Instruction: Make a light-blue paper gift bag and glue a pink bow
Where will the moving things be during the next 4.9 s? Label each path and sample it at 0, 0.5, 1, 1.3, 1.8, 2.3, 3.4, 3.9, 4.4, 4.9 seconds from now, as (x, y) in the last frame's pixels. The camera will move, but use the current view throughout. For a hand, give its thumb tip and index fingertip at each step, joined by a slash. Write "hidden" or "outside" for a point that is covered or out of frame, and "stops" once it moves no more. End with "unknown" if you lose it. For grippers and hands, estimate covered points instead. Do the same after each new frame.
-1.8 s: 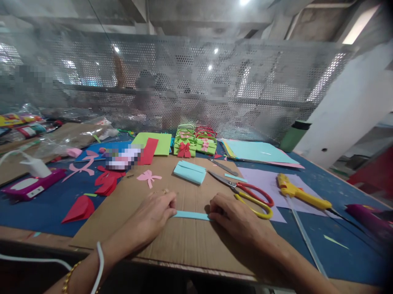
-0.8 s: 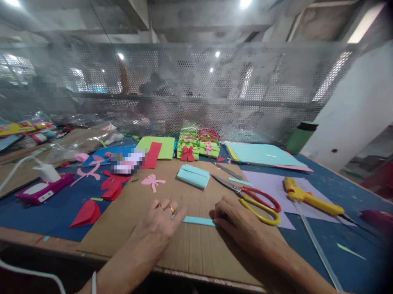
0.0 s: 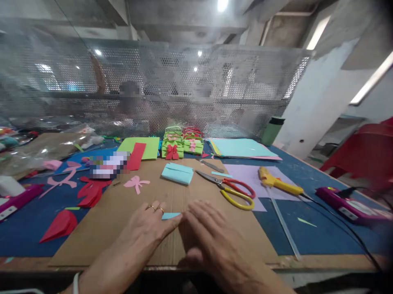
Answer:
light-blue paper strip: (177, 216) (188, 215) (179, 214) (174, 213) (174, 214) (185, 214) (183, 212) (184, 213) (187, 211) (188, 167)
left hand: (161, 222)/(181, 215) (158, 219)/(181, 207) (158, 221)/(180, 210) (129, 237)/(145, 215) (156, 227)/(170, 208) (156, 226)/(169, 210) (159, 222)/(164, 208) (177, 271)/(160, 219) (178, 214)/(177, 211) (178, 181)/(175, 189)
right hand: (190, 243)/(187, 212) (202, 270)/(200, 219) (184, 271)/(184, 212) (185, 262)/(185, 213) (172, 263)/(174, 213) (205, 245)/(207, 204) (205, 246)/(208, 208) (206, 247)/(209, 209) (211, 216)/(208, 218) (224, 144)/(207, 157)

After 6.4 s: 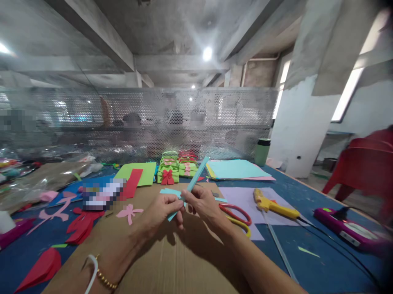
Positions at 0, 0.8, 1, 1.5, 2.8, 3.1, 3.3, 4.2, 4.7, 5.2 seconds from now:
light-blue paper strip: (190, 187) (190, 196) (191, 188) (201, 180) (191, 199) (195, 199) (198, 198) (182, 235) stops
yellow hot glue gun: (270, 206) (270, 206) (270, 206) (270, 206) (270, 206) (267, 203) (266, 203) (246, 230) (219, 237) (219, 235)
left hand: (188, 200)/(184, 212) (190, 204)/(187, 216) (188, 199)/(187, 211) (189, 199)/(187, 211) (186, 217)/(194, 211) (189, 212)/(187, 219) (186, 210)/(187, 220) (168, 235)/(169, 237) stops
right hand: (179, 192)/(186, 203) (235, 157)/(225, 171) (182, 189)/(190, 202) (189, 185)/(198, 199) (262, 200)/(261, 205) (275, 208)/(268, 206) (270, 207)/(271, 207) (251, 245)/(250, 252) (219, 250)/(217, 243) (219, 243)/(220, 248)

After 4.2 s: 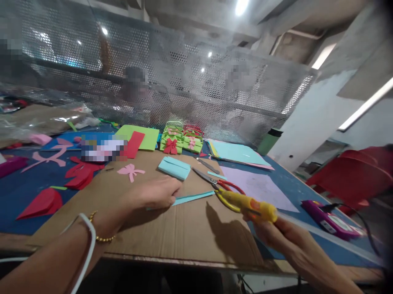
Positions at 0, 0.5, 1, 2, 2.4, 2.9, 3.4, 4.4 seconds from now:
yellow hot glue gun: (251, 207) (207, 205) (208, 203) (215, 202) (221, 199) (224, 198) (232, 199) (199, 202)
right hand: (257, 220)/(247, 224) (224, 219)/(218, 212) (225, 213)/(221, 216) (228, 214)/(222, 217) (230, 213)/(225, 219) (235, 212)/(231, 221) (241, 215)/(236, 222) (216, 215)/(215, 225)

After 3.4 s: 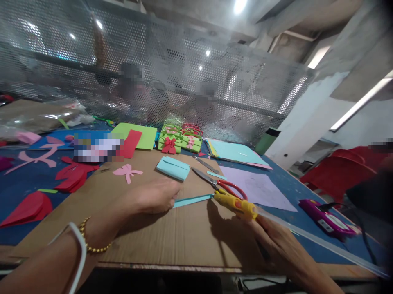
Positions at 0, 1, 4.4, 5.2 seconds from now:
yellow hot glue gun: (238, 205) (212, 210) (157, 220) (286, 189)
right hand: (243, 217)/(236, 224) (218, 218)/(217, 228) (179, 228)/(178, 237) (278, 194)/(278, 198)

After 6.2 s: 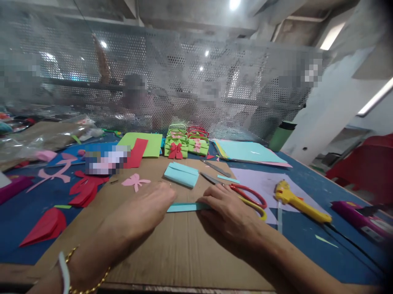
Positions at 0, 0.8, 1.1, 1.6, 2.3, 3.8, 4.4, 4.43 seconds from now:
left hand: (161, 198)/(167, 210) (175, 204)/(181, 213) (182, 208)/(185, 215) (177, 207)/(185, 215) (182, 205)/(188, 213) (149, 218)/(164, 220) (177, 220)/(185, 222) (176, 220)/(184, 222)
right hand: (204, 209)/(200, 210) (202, 208)/(199, 211) (202, 208)/(199, 213) (207, 213)/(207, 219) (204, 210)/(202, 212) (202, 215)/(203, 223) (224, 196)/(212, 200) (230, 192)/(216, 195)

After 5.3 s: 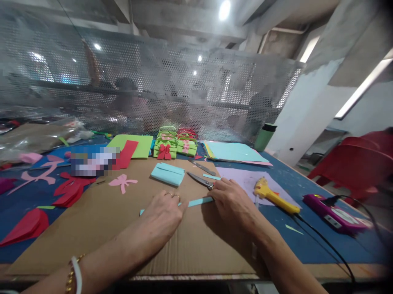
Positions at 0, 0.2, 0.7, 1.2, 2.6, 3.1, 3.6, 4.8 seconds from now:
light-blue paper strip: (190, 204) (191, 204) (193, 203) (190, 196) (197, 193) (207, 170) (200, 178) (189, 196)
folded light-blue paper bag: (168, 174) (168, 174) (168, 174) (168, 174) (168, 174) (173, 175) (163, 187) (164, 193)
left hand: (177, 209)/(183, 209) (177, 208)/(183, 209) (179, 207)/(189, 206) (182, 195)/(174, 200) unknown
right hand: (213, 196)/(209, 205) (213, 200)/(211, 210) (204, 199)/(198, 205) (207, 200)/(201, 204) (193, 191)/(190, 199) (212, 171)/(211, 179) (205, 178)/(198, 181) (193, 196)/(192, 201)

